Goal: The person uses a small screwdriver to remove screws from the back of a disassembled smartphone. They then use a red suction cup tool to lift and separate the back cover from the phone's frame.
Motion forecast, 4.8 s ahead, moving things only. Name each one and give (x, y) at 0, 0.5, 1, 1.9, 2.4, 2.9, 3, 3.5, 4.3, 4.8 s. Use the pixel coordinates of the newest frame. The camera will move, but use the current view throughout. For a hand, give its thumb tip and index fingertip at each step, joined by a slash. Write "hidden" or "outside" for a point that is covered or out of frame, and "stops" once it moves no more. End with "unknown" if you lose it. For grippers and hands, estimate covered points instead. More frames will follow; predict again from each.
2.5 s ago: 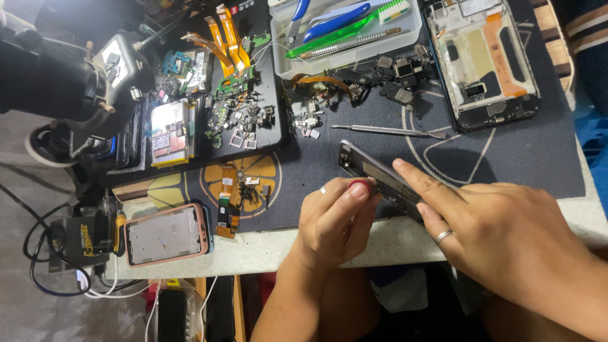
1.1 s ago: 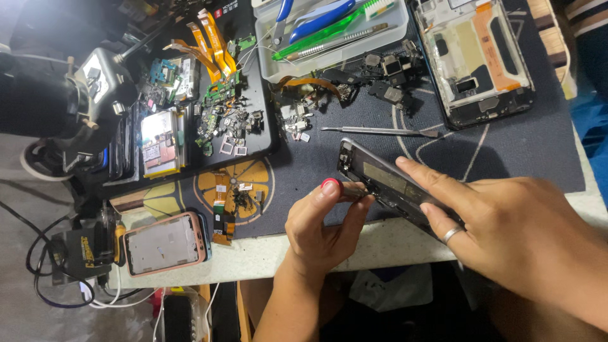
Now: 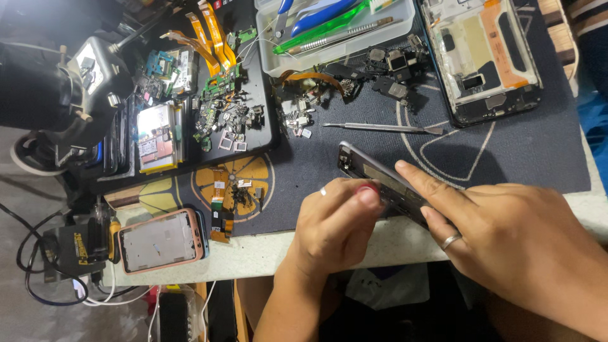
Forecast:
small red-capped screwdriver: (372, 191) (381, 192) (380, 185) (365, 192) (365, 194) (364, 193) (370, 192) (364, 188) (329, 178) (330, 178)
left hand: (377, 205)/(374, 189) (381, 200)/(388, 192) (391, 195)/(384, 183) (387, 198)/(365, 188) (391, 202)/(368, 191) (390, 202)/(365, 191) (374, 200)/(365, 195) (375, 195)/(360, 188) (349, 185)/(300, 162) (339, 185)/(289, 160)
right hand: (430, 220)/(404, 165) (433, 242)/(402, 172) (432, 240)/(399, 172) (431, 230)/(405, 171) (429, 227)/(404, 168) (424, 224)/(401, 165) (423, 226)/(400, 162) (427, 222)/(401, 166) (429, 222)/(400, 173) (411, 208)/(408, 184)

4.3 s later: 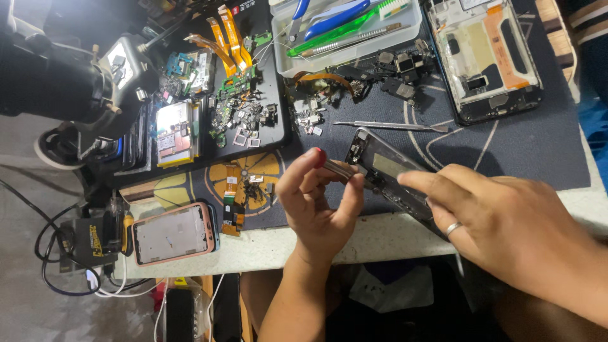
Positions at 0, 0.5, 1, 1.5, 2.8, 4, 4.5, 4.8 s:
gray smartphone back housing: (401, 182) (408, 176) (405, 185) (405, 183) (387, 174) stops
small red-capped screwdriver: (340, 171) (341, 171) (347, 168) (360, 169) (369, 189) (374, 190) (376, 189) (383, 188)
left hand: (359, 179)/(314, 155) (349, 178)/(303, 153) (357, 173)/(308, 149) (373, 178)/(322, 153) (385, 192)/(362, 178) (389, 193)/(373, 181) (391, 192)/(379, 181) (386, 191)/(384, 184)
right hand: (434, 218)/(407, 170) (418, 203)/(415, 181) (417, 197)/(412, 181) (411, 199)/(405, 180) (423, 206)/(390, 154) (423, 212)/(388, 157) (421, 213)/(388, 158) (420, 217)/(387, 158)

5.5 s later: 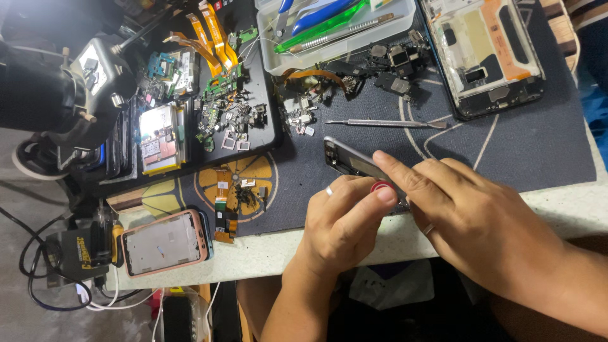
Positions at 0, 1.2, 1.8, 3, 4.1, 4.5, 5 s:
gray smartphone back housing: (377, 175) (379, 175) (382, 174) (382, 172) (394, 175) stops
small red-capped screwdriver: (384, 191) (371, 189) (381, 190) (375, 189) (329, 176) stops
left hand: (386, 196)/(389, 184) (394, 194)/(371, 186) (383, 201)/(380, 193) (390, 196)/(373, 188) (344, 181)/(280, 169) (340, 180)/(279, 168) (337, 177)/(279, 168)
right hand: (418, 219)/(385, 155) (413, 211)/(387, 153) (427, 218)/(389, 154) (413, 209)/(383, 145) (404, 204)/(392, 174) (406, 192)/(400, 178) (409, 182)/(403, 177)

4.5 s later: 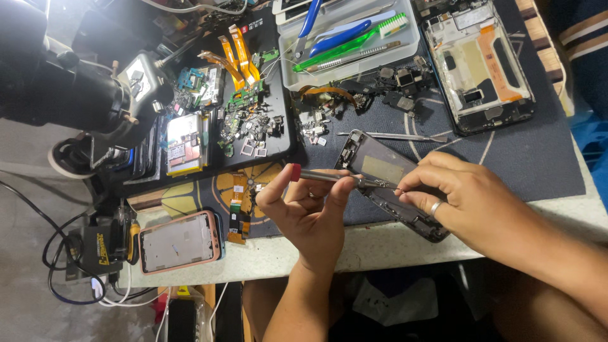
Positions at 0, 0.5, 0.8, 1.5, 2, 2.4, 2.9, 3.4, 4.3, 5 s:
small red-capped screwdriver: (340, 179) (339, 178) (335, 177) (343, 176) (341, 178) (310, 182) (314, 196) (323, 197) (329, 213) (297, 209)
left hand: (347, 184)/(294, 170) (345, 182)/(294, 170) (341, 180)/(289, 168) (352, 181)/(299, 166) (349, 181)/(296, 167) (320, 184)/(273, 174) (317, 198)/(272, 193) (329, 202)/(285, 192) (350, 211)/(295, 213) (302, 207)/(261, 199)
right hand: (406, 199)/(401, 187) (409, 190)/(404, 187) (410, 189)/(405, 186) (407, 191)/(402, 185) (409, 192)/(405, 187) (421, 202)/(407, 183) (397, 202)/(390, 188) (391, 197)/(388, 184) (310, 142)/(310, 132) (407, 212)/(414, 160)

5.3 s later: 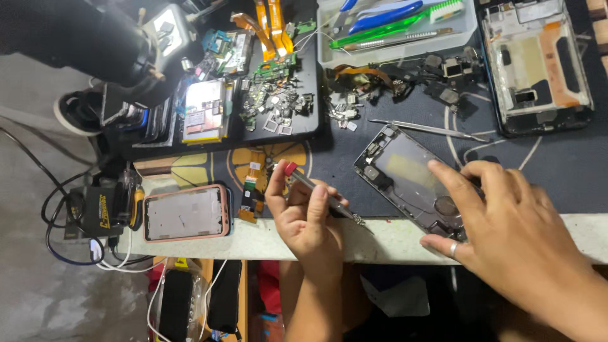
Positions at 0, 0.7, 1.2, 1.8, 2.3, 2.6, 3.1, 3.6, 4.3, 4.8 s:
gray smartphone back housing: (418, 184) (424, 188) (435, 178) (426, 185) (426, 188) (420, 169) (416, 175) (410, 170) (409, 174) (405, 176)
small red-capped screwdriver: (326, 196) (322, 205) (329, 206) (346, 212) (346, 214) (345, 211) (384, 175) (385, 185) (368, 202) (370, 199)
left hand: (320, 188)/(285, 163) (321, 206)/(269, 199) (327, 210)/(281, 206) (342, 217)/(288, 211) (342, 215)/(292, 215) (357, 215)/(310, 221) (397, 180)/(376, 171) (396, 186)/(378, 178) (379, 198)/(345, 206) (379, 197)/(349, 201)
right hand: (428, 239)/(441, 160) (431, 222)/(432, 170) (451, 199)/(442, 160) (438, 215)/(429, 167) (432, 226)/(433, 165) (435, 216)/(442, 150) (435, 216)/(434, 150) (431, 214)/(429, 146) (429, 210)/(432, 144) (428, 213)/(423, 153)

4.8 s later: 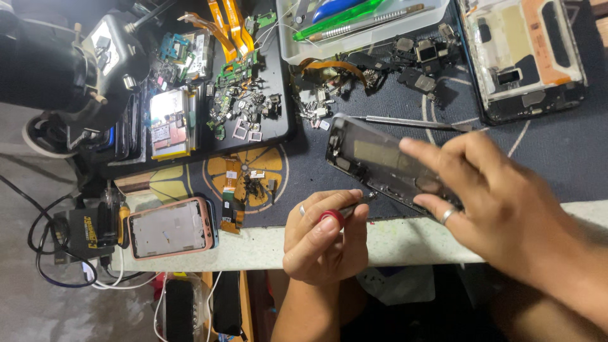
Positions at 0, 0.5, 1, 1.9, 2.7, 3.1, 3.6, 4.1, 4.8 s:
gray smartphone back housing: (396, 169) (392, 175) (391, 178) (392, 174) (391, 173) (393, 171) (387, 174) (383, 177) (377, 177)
small red-capped screwdriver: (348, 209) (356, 206) (349, 199) (377, 216) (382, 215) (372, 215) (377, 216) (380, 213) (379, 210)
left hand: (362, 203)/(321, 218) (375, 202)/(333, 210) (362, 193)/(320, 201) (392, 213)/(352, 221) (397, 206)/(373, 218) (389, 205)/(353, 213) (393, 208)/(362, 209) (394, 207)/(364, 211) (398, 206)/(374, 211)
right hand: (423, 208)/(413, 144) (423, 214)/(406, 158) (423, 216)/(402, 162) (423, 208)/(400, 157) (422, 206)/(400, 151) (424, 205)/(402, 151) (428, 210)/(403, 159) (431, 210)/(396, 162) (431, 213)/(396, 166)

